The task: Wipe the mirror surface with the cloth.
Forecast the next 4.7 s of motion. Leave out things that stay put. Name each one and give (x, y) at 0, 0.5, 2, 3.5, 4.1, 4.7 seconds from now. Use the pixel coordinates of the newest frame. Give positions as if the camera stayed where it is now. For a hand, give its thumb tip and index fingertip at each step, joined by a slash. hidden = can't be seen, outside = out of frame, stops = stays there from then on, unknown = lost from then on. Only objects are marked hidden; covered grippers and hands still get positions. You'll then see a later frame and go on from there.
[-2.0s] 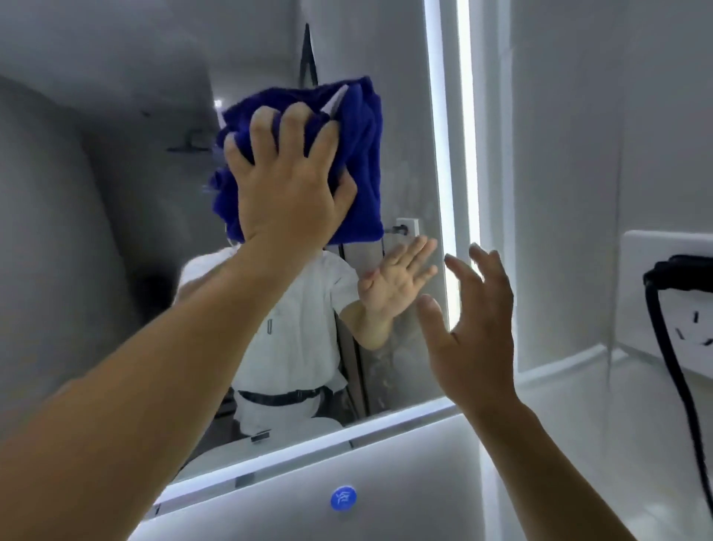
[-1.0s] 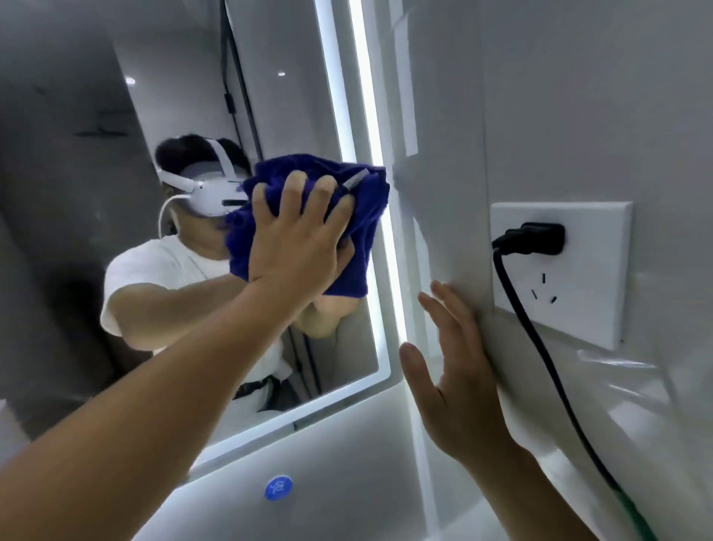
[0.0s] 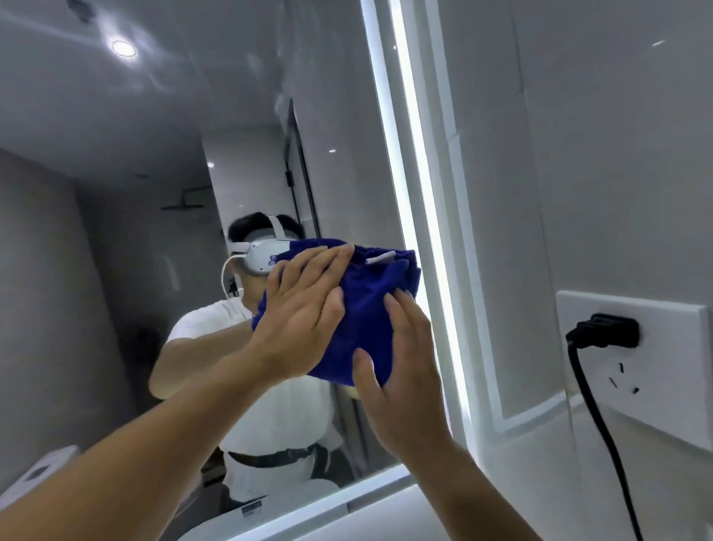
blue cloth: (340, 308) (338, 313) (359, 452) (296, 419) (331, 217) (363, 246)
left hand: (336, 290)/(353, 246) (289, 287)/(318, 257) (295, 375)/(303, 330) (226, 340)/(228, 295) (200, 266)/(198, 229) (242, 217)/(242, 172)
right hand: (362, 346)/(386, 295) (275, 305)/(325, 263) (321, 459)/(342, 434) (248, 463)/(243, 417) (289, 196)/(314, 167) (332, 224)/(351, 197)

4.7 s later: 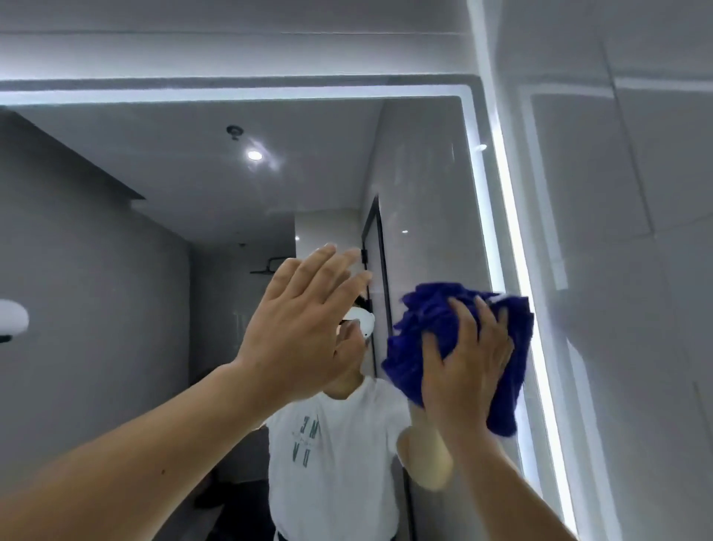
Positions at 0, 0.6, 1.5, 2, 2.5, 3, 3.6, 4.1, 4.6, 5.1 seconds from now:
blue cloth: (460, 355) (421, 306) (460, 183) (379, 193) (418, 127) (254, 217) (300, 117) (139, 203) (262, 124) (129, 213)
left hand: (357, 323)/(360, 281) (296, 278)/(302, 242) (281, 227)/(292, 196) (318, 209)/(317, 180) (259, 193)/(267, 155) (189, 197)/(195, 161) (115, 207)/(129, 170) (27, 192)/(39, 151) (32, 211)/(51, 172) (5, 190)/(20, 147)
right hand: (430, 328)/(450, 304) (388, 307)/(390, 270) (438, 155)/(449, 132) (353, 214)/(339, 174) (385, 98)/(399, 79) (217, 250)/(189, 217) (261, 96)/(266, 68) (89, 210)/(68, 183) (219, 98)/(225, 68) (83, 220)/(57, 187)

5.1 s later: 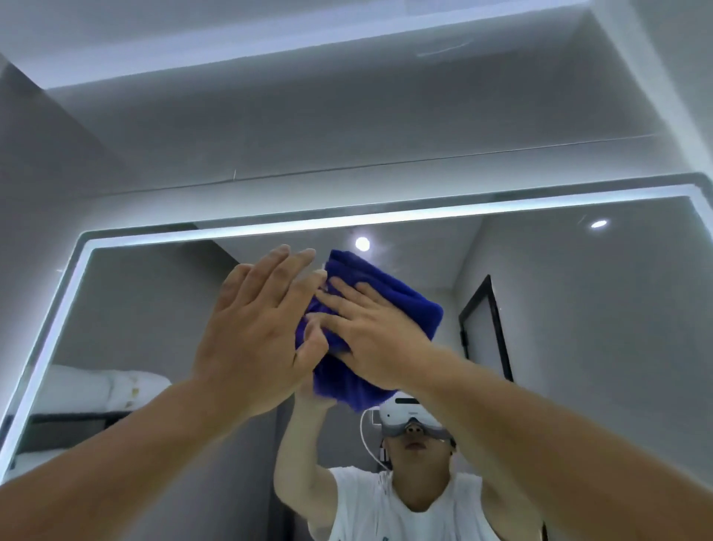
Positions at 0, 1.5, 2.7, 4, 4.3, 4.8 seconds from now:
blue cloth: (363, 328) (383, 409) (435, 299) (388, 404) (361, 272) (418, 473)
left hand: (313, 322)/(310, 280) (292, 382)/(287, 338) (250, 441)/(256, 385) (231, 395)/(234, 346) (217, 395)/(224, 343) (278, 430)/(276, 376)
right hand: (329, 336)/(308, 305) (344, 452)/(323, 408) (395, 296)/(391, 263) (361, 437)/(328, 402) (326, 267)/(321, 236) (380, 518)/(353, 471)

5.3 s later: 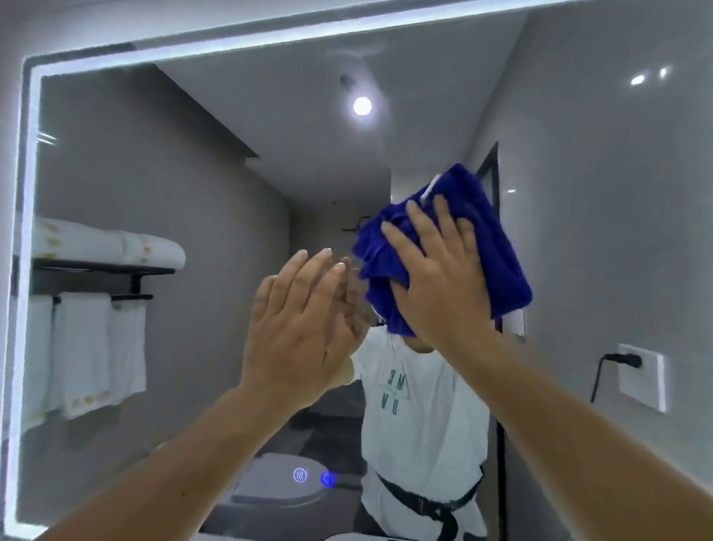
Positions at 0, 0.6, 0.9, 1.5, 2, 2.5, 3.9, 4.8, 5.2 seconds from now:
blue cloth: (441, 252) (548, 243) (412, 200) (478, 285) (285, 376) (428, 403) (416, 408) (210, 392) (229, 514)
left hand: (339, 306)/(333, 269) (329, 293)/(330, 247) (313, 278)/(313, 233) (269, 325)/(271, 279) (217, 363)/(216, 314) (253, 377)/(251, 332) (187, 375)/(183, 331) (81, 401)/(70, 357) (116, 431)/(110, 383)
right hand: (391, 265)/(395, 222) (504, 243)/(510, 194) (375, 213)/(373, 169) (433, 280)/(448, 238) (239, 394)/(235, 355) (384, 402)/(393, 362) (370, 380)/(393, 350) (167, 422)/(169, 381) outside/(181, 518)

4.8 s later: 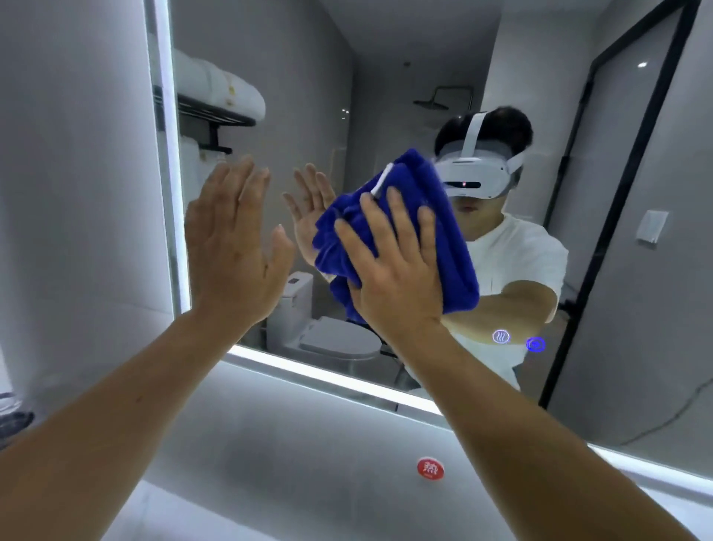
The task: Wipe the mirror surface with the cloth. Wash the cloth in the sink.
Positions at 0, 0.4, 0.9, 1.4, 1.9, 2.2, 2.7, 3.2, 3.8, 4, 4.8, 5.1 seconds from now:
blue cloth: (397, 239) (396, 358) (421, 385) (433, 394) (534, 428) (424, 383) outside (688, 430) outside outside outside outside
left hand: (276, 226)/(258, 173) (311, 263)/(297, 212) (318, 311)/(311, 265) (358, 316)/(345, 266) (379, 321)/(363, 267) (392, 315)/(382, 263) (543, 299)/(529, 238) (644, 307)/(630, 238) outside outside outside outside
right hand: (350, 264)/(350, 221) (382, 394)/(354, 353) (406, 429)/(379, 387) (423, 443)/(392, 405) (513, 458)/(480, 419) (402, 413)/(375, 377) (662, 380)/(675, 336) (621, 444)/(639, 405) outside (708, 468)/outside outside outside

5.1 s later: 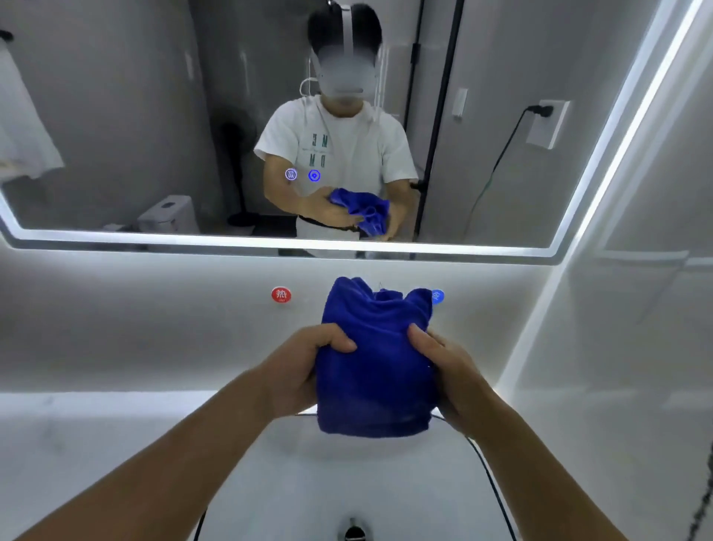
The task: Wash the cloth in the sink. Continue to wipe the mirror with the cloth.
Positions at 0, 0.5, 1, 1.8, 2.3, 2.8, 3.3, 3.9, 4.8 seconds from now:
blue cloth: (375, 359) (356, 425) (359, 434) (375, 444) (379, 397) (469, 349) (523, 208) (501, 211) (508, 198)
left hand: (360, 357)/(382, 337) (319, 362)/(319, 338) (334, 385)/(341, 374) (324, 451)/(333, 423) (353, 355)/(359, 342) (452, 307)/(455, 291) (537, 176)/(539, 159) (503, 145)/(511, 120) (499, 129)/(504, 81)
right hand: (404, 329)/(390, 330) (396, 388)/(402, 376) (394, 438)/(396, 379) (405, 437)/(418, 433) (424, 400)/(422, 390) (489, 378)/(493, 369) (517, 232)/(559, 204) (477, 225)/(514, 193) (478, 213)/(508, 178)

